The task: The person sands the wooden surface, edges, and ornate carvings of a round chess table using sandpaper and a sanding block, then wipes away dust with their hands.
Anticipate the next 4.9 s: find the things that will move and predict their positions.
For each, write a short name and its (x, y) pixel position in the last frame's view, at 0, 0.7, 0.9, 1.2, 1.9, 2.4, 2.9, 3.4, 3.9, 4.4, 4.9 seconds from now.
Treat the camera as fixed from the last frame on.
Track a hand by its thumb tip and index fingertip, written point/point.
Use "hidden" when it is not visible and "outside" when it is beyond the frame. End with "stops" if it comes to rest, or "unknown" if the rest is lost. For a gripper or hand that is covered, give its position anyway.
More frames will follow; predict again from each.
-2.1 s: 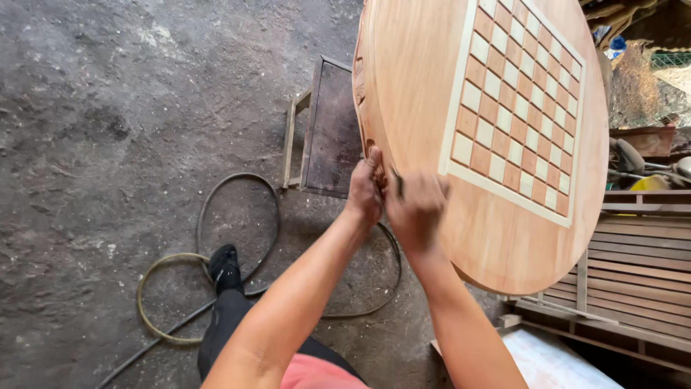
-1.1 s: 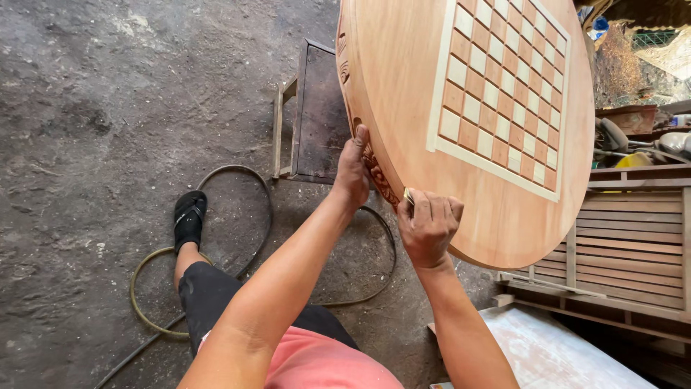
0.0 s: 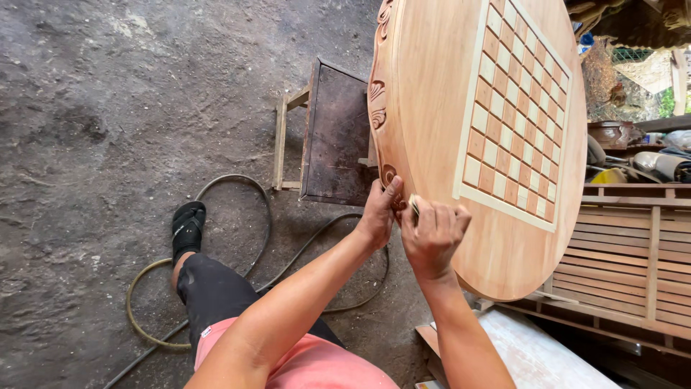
folded sandpaper piece: (413, 204) (417, 203) (411, 183) (402, 142) (398, 65) (412, 102) (404, 117) (397, 66) (404, 28) (407, 26) (480, 9)
left hand: (397, 177)/(402, 177) (391, 141)/(396, 134) (389, 140)/(392, 129) (387, 143)/(395, 135) (388, 137)/(391, 126) (376, 112)/(384, 115) (382, 57)/(394, 81) (386, 42)/(397, 76) (379, 46)/(400, 72) (385, 2)/(400, 35) outside
right hand: (410, 203)/(416, 197) (417, 202)/(421, 195) (410, 180)/(414, 176) (396, 133)/(404, 144) (396, 64)/(399, 73) (400, 96)/(408, 101) (397, 107)/(405, 110) (395, 57)/(402, 66) (400, 21)/(405, 33) (400, 18)/(405, 23) (480, 16)/outside

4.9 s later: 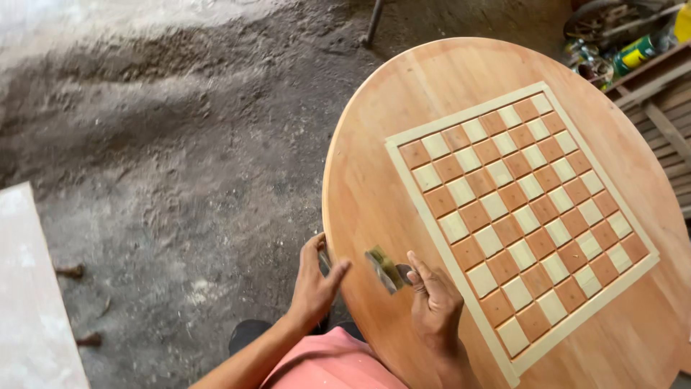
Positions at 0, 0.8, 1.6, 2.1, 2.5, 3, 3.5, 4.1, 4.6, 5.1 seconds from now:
folded sandpaper piece: (406, 273) (397, 276) (365, 323) (410, 370) (343, 171) (353, 190) (365, 213) (411, 55) (420, 55) (405, 50)
worn yellowish-gray sandpaper piece: (383, 269) (367, 221) (354, 265) hidden hidden hidden hidden hidden hidden hidden
left hand: (350, 261)/(328, 233) (361, 235)/(372, 223) (364, 255)/(358, 265) (331, 202)/(337, 173) (348, 118)/(363, 139) (344, 114)/(362, 140) (388, 47)/(396, 75) (407, 46)/(418, 79) (401, 49)/(416, 77) (401, 56)/(413, 86)
right hand: (411, 273)/(411, 253) (386, 273)/(410, 272) (376, 331)/(379, 322) (410, 372)/(394, 372) (343, 184)/(353, 169) (359, 185)/(370, 169) (346, 199)/(367, 192) (385, 59)/(397, 42) (402, 64)/(410, 46) (397, 62)/(407, 47)

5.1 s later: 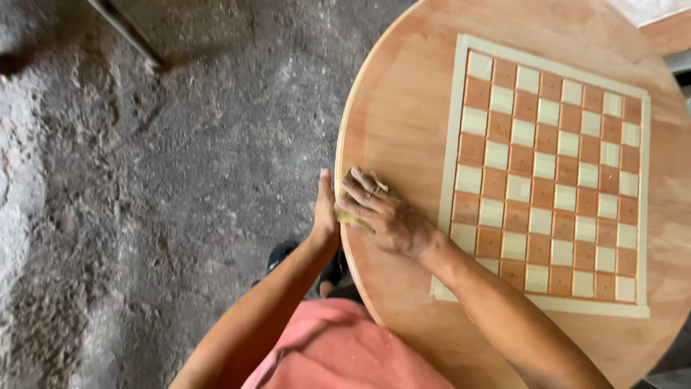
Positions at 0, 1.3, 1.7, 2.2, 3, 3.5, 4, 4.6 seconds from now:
folded sandpaper piece: (358, 205) (389, 61) (438, 35) (425, 30) outside outside outside (448, 5)
left hand: (322, 170)/(357, 172) (342, 75)/(372, 106) (345, 85)/(367, 107) outside/(423, 28) (402, 15)/(414, 40) (399, 14)/(414, 37) (398, 15)/(413, 40) (397, 23)/(410, 43)
right hand: (369, 227)/(357, 201) (381, 64)/(384, 50) (403, 46)/(416, 28) (381, 28)/(399, 15) outside outside outside (420, 11)/(430, 8)

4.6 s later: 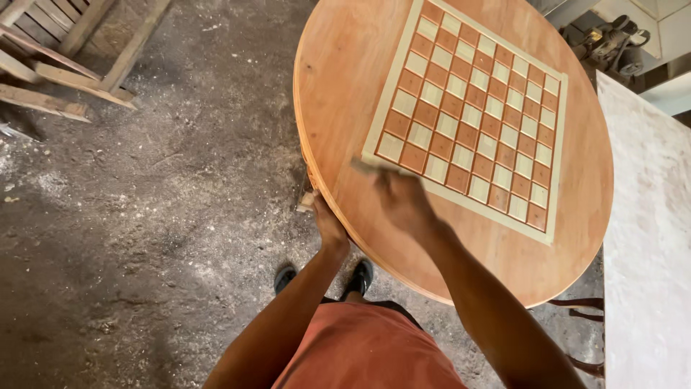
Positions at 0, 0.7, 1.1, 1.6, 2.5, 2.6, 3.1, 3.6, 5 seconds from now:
folded sandpaper piece: (367, 166) (343, 133) (328, 47) (477, 219) (601, 154) (581, 176) (599, 194) (605, 178) (643, 278)
left hand: (317, 193)/(331, 181) (304, 158)/(330, 148) (309, 158)/(330, 146) (316, 175)/(304, 168) (513, 293)/(528, 255) (514, 289)/(526, 251) (518, 289)/(520, 251) (576, 234)/(570, 195) (634, 285)/(625, 283)
right hand: (365, 195)/(360, 182) (336, 172)/(325, 156) (327, 80)/(313, 60) (478, 237)/(474, 219) (590, 163)/(589, 156) (577, 186)/(579, 175) (598, 194)/(598, 184) (603, 181)/(599, 169) (657, 281)/(642, 276)

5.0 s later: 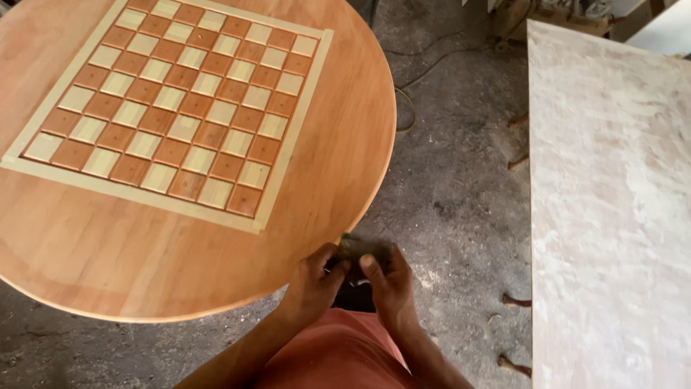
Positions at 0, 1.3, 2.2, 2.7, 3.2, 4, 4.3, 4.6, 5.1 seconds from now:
folded sandpaper piece: (362, 252) (380, 204) (368, 210) (356, 227) (370, 235) (372, 204) (366, 208) (378, 192) (366, 210)
left hand: (347, 264)/(345, 262) (325, 249)/(334, 211) (321, 251)/(328, 216) stops
right hand: (366, 255)/(365, 250) (379, 198)/(376, 200) (371, 195)/(367, 204) (370, 194)/(372, 199) (372, 217)/(368, 221) (375, 193)/(374, 202) (374, 196)/(371, 206) (379, 187)/(377, 194) (373, 191)/(375, 198)

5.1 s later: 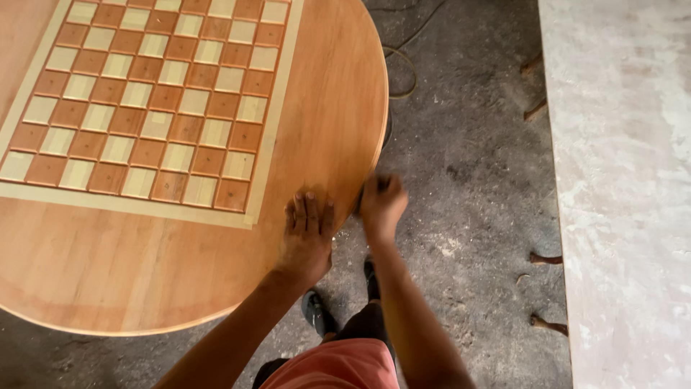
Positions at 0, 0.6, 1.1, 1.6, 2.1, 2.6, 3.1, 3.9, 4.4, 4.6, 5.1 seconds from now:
folded sandpaper piece: (369, 191) (360, 214) (380, 172) (386, 211) (378, 191) (387, 141) (378, 190) (375, 188) (398, 86) (394, 61) (391, 128)
right hand: (375, 169)/(378, 177) (368, 184)/(371, 192) (379, 156)/(379, 168) (393, 196)/(386, 196) (379, 181)/(375, 186) (387, 139)/(385, 144) (382, 174)/(378, 179) (377, 175)/(372, 177) (392, 82)/(391, 85) (388, 66)/(387, 71) (402, 118)/(399, 138)

